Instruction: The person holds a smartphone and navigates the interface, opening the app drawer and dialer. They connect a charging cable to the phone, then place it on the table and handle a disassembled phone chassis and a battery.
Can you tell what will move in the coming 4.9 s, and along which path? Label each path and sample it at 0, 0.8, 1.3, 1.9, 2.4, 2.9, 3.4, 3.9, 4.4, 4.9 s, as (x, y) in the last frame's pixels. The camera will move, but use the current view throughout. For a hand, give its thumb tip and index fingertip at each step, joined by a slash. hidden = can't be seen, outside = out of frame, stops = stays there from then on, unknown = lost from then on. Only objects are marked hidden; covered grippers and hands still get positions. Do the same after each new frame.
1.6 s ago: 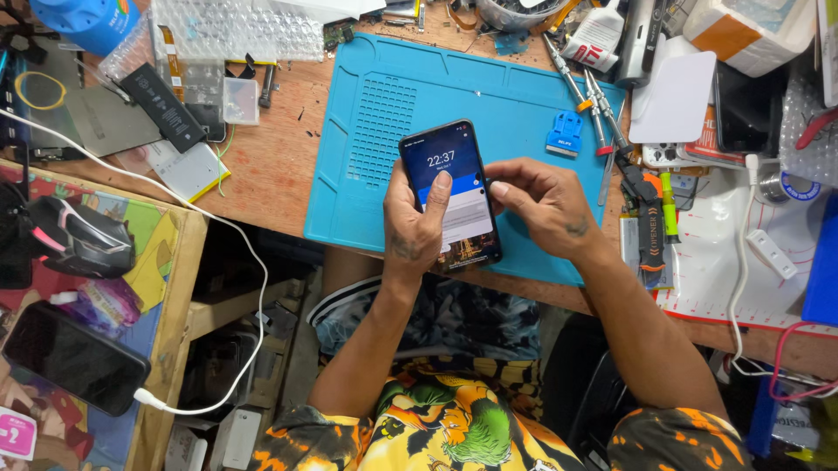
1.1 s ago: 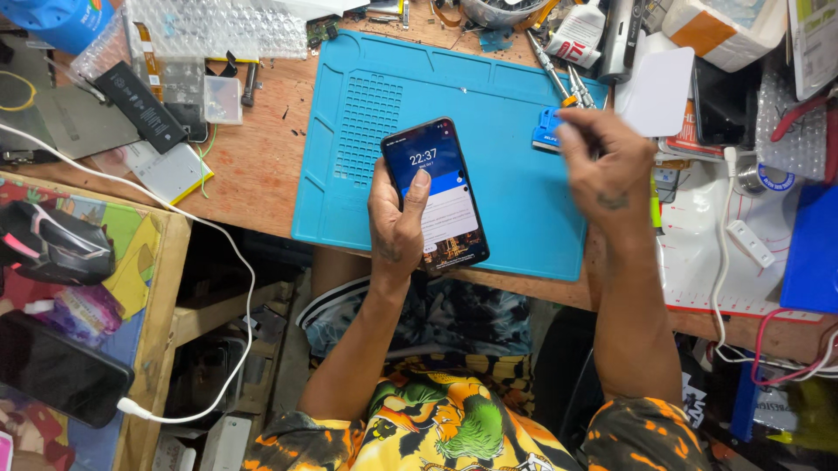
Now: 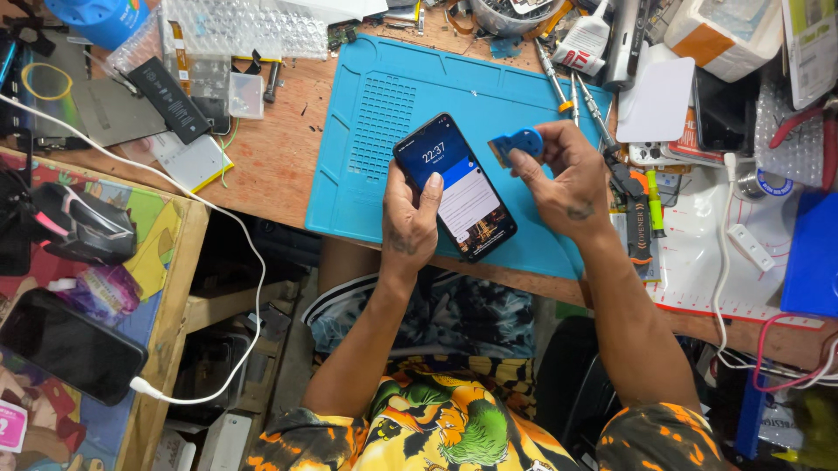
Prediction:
smartphone with lit screen: (454, 187) (456, 191) (448, 190) (441, 183) (466, 162) (493, 151) (498, 135) (505, 141) (504, 155) (503, 154)
small blue blade scraper: (516, 147) (504, 158) (529, 145) (539, 141) stops
left hand: (436, 176)/(432, 149) (436, 175)/(434, 145) (410, 166)/(427, 149) (411, 145)/(418, 134) (402, 296)/(412, 279) (403, 208)/(406, 187) (414, 247)/(412, 233) (491, 224)/(448, 178) (452, 195)/(456, 208) (449, 208)/(454, 200)
right hand: (514, 154)/(524, 140) (499, 166)/(524, 131) (526, 149)/(548, 123) (498, 164)/(457, 160) (524, 132)/(472, 138) (547, 126)/(497, 132) (543, 119)/(499, 121) (543, 126)/(513, 114) (536, 134)/(508, 124) (532, 132)/(502, 128)

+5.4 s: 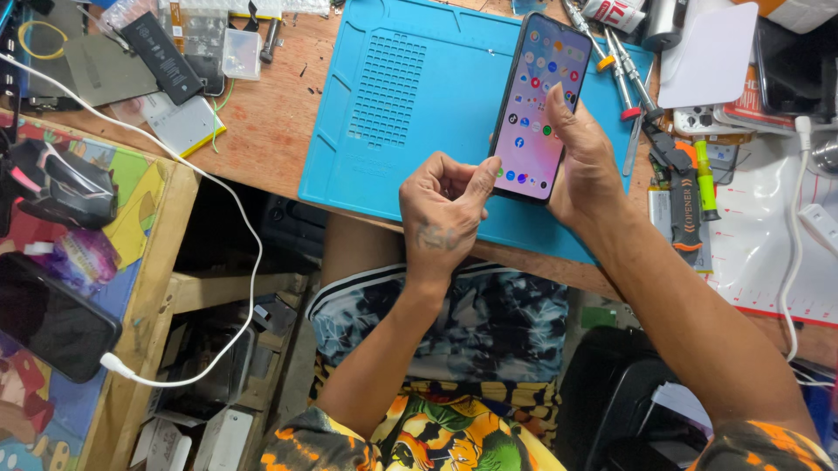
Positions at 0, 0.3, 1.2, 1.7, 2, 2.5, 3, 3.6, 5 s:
smartphone with lit screen: (540, 107) (536, 108) (524, 138) (522, 129) (553, 120) (576, 125) (533, 139) (513, 140) (479, 120)
left hand: (495, 160)/(480, 183) (505, 130)/(472, 178) (485, 64)/(498, 36) (482, 62)/(497, 32) (529, 88)/(529, 54) (545, 122)/(554, 84) (497, 74)/(491, 43) (457, 80)/(451, 66) (433, 110)/(471, 95)
right hand: (562, 86)/(529, 93) (565, 86)/(529, 91) (583, 80)/(504, 123) (541, 131)/(517, 91) (535, 160)/(542, 106) (526, 159)/(531, 134) (539, 159)/(535, 101) (577, 104)/(493, 126) (581, 101)/(568, 75)

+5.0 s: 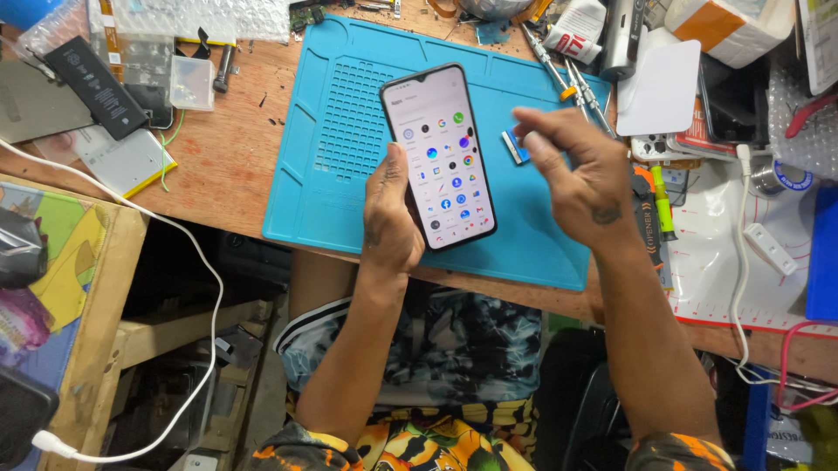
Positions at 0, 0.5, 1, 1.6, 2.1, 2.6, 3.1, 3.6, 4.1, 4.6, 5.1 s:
smartphone with lit screen: (439, 157) (439, 162) (440, 172) (444, 174) (444, 176) (443, 176) (444, 175) (445, 174) (444, 174) stops
small blue blade scraper: (520, 145) (527, 136) (514, 137) (508, 143) (507, 148) (505, 151) stops
left hand: (392, 149)/(429, 132) (393, 156)/(426, 136) (376, 156)/(448, 130) (385, 156)/(439, 130) (388, 158)/(424, 130) (393, 159)/(444, 139) (396, 158)/(449, 143) (399, 156)/(450, 144) (398, 157)/(452, 145) (385, 158)/(436, 135) (384, 157)/(438, 133)
right hand: (535, 141)/(521, 116) (517, 155)/(543, 116) (513, 139)/(530, 124) (503, 149)/(528, 118) (503, 151)/(528, 122) (498, 157)/(523, 129) (498, 157)/(522, 133) (497, 154)/(521, 134) (501, 156)/(526, 137) (504, 159)/(528, 132) (499, 164)/(522, 128)

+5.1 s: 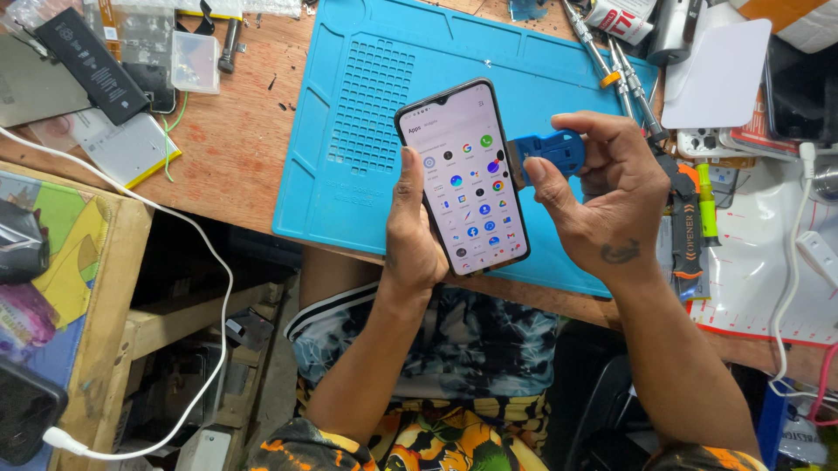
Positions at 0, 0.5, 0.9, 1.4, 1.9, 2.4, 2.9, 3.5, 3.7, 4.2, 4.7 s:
small blue blade scraper: (545, 156) (545, 172) (542, 173) (539, 173) (536, 169) (535, 168) (538, 166) stops
left hand: (403, 153)/(463, 125) (396, 155)/(450, 126) (396, 156)/(436, 126) (402, 159)/(454, 133) (394, 160)/(468, 143) (397, 159)/(468, 146) (394, 158)/(464, 140) (399, 162)/(471, 149) (396, 160)/(470, 145) (395, 154)/(464, 134) (403, 158)/(476, 147)
right hand: (532, 165)/(561, 125) (533, 175)/(563, 138) (529, 175)/(558, 139) (523, 171)/(550, 142) (517, 170)/(542, 132) (516, 172)/(544, 132) (521, 171)/(547, 126) (517, 170)/(545, 127) (521, 168)/(546, 129) (523, 168)/(546, 129) (522, 162)/(552, 124)

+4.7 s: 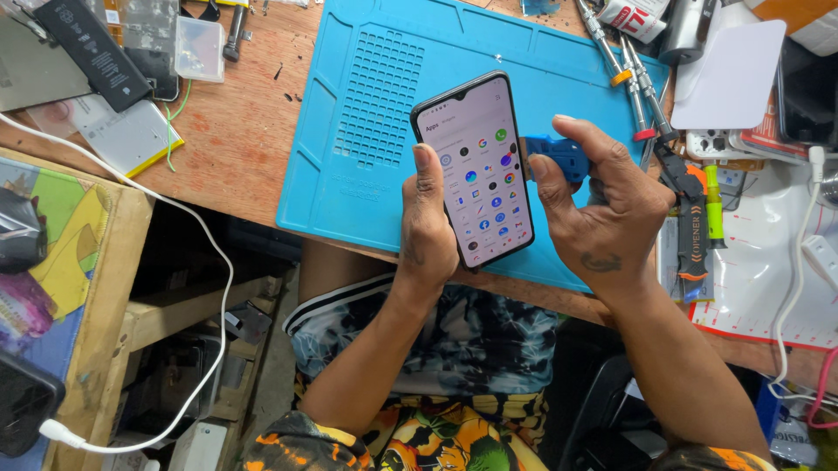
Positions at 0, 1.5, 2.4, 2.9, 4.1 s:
smartphone with lit screen: (473, 170) (476, 179) (481, 185) (483, 188) (463, 175)
small blue blade scraper: (554, 158) (570, 134) stops
left hand: (413, 153)/(486, 143) (429, 145)/(487, 136) (429, 149)/(500, 147) (437, 162)/(492, 156) (495, 184)/(497, 159)
right hand: (534, 159)/(566, 121) (515, 177)/(518, 150) (541, 176)/(530, 158) (533, 202)/(527, 172) (528, 195)/(523, 161)

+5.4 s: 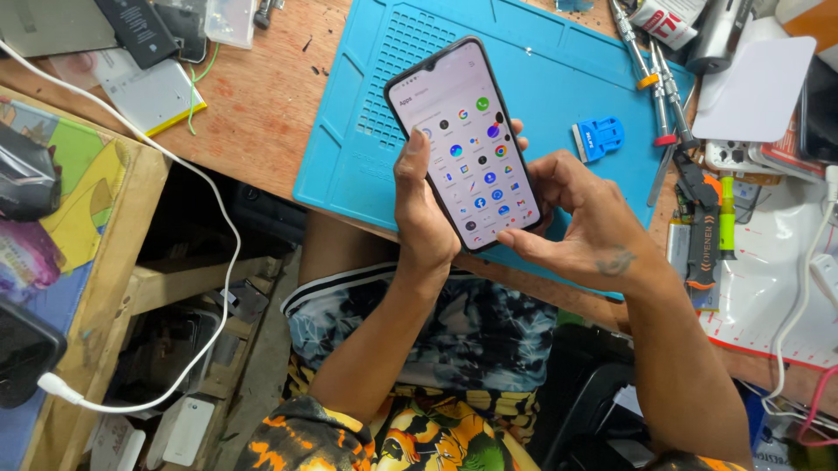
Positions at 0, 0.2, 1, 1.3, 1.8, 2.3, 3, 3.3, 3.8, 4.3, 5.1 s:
smartphone with lit screen: (463, 144) (463, 142) (471, 148) (474, 150) (481, 157) (476, 157) (479, 161) (499, 169) stops
left hand: (411, 133)/(481, 102) (402, 136)/(479, 102) (392, 140)/(492, 112) (394, 143)/(496, 121) (411, 140)/(478, 119) (409, 138)/(474, 115) (416, 137)/(480, 127) (433, 138)/(499, 138) (451, 143)/(499, 144) (463, 149)/(505, 152) (467, 154)/(511, 136)
right hand: (505, 241)/(518, 188) (515, 246)/(522, 185) (503, 256)/(513, 194) (495, 237)/(530, 152) (541, 159)/(530, 152) (532, 175)/(529, 144) (502, 253)/(523, 144) (505, 243)/(535, 141) (545, 193)/(539, 152) (547, 190)/(542, 151) (544, 186)/(538, 149)

